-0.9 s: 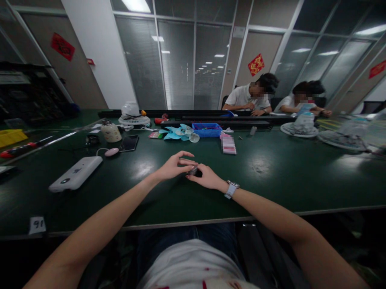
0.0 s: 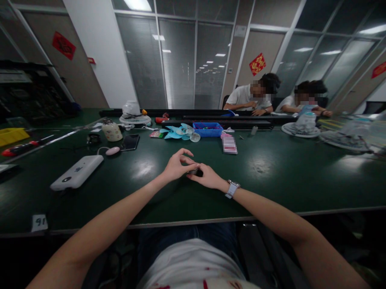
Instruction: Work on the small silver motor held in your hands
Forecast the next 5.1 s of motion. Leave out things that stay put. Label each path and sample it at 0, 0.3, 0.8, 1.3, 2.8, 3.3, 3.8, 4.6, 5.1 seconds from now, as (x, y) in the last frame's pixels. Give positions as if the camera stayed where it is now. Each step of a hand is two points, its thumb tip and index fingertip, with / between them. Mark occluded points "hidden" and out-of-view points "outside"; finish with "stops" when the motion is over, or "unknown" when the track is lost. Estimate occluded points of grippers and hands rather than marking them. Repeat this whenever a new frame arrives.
left hand: (198, 167)/(192, 157) (196, 167)/(195, 156) (198, 166)/(191, 158) (196, 167)/(195, 156) (170, 156)/(164, 151) (194, 163)/(189, 153) (193, 163)/(190, 159) (195, 168)/(193, 158) (193, 169)/(190, 158)

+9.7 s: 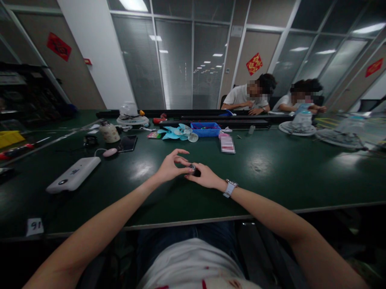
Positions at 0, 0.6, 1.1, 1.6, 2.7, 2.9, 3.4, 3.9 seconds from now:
left hand: (193, 172)/(189, 154) (195, 171)/(193, 155) (194, 172)/(190, 155) (195, 170)/(194, 157) (193, 168)/(188, 158) (194, 167)/(188, 157) (176, 158)/(170, 153) (171, 158)/(165, 155)

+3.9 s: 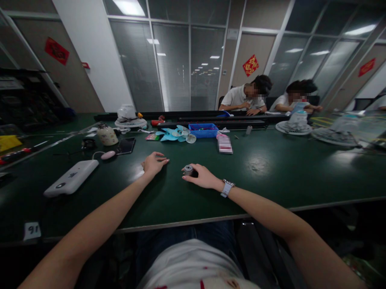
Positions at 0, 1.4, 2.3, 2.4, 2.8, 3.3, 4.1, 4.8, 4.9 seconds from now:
left hand: (169, 159)/(163, 157) (191, 165)/(186, 155) (190, 171)/(187, 157) (191, 171)/(187, 157) (191, 168)/(187, 158) (191, 168)/(188, 156) (192, 166)/(184, 157) (189, 167)/(187, 155) (188, 166)/(186, 155)

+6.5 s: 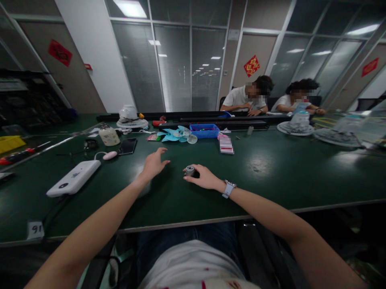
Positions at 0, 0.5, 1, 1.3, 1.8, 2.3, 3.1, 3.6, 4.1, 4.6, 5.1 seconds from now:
left hand: (171, 160)/(169, 151) (183, 159)/(182, 154) (191, 167)/(190, 159) (191, 167)/(192, 162) (193, 169)/(190, 158) (194, 167)/(188, 159) (191, 169)/(192, 157) (191, 168)/(189, 153) (191, 166)/(187, 156) (191, 165)/(183, 159) (174, 156)/(167, 149)

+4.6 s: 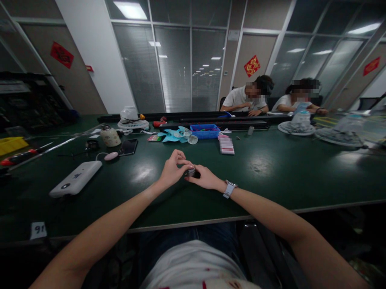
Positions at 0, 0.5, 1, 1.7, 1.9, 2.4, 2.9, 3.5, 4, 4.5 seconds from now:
left hand: (192, 165)/(184, 159) (174, 157)/(167, 150) (175, 163)/(171, 156) (190, 165)/(185, 158) (191, 166)/(186, 159) (193, 169)/(189, 160) (194, 168)/(186, 160) (192, 170)/(188, 157) (194, 169)/(186, 158) (171, 154)/(161, 145)

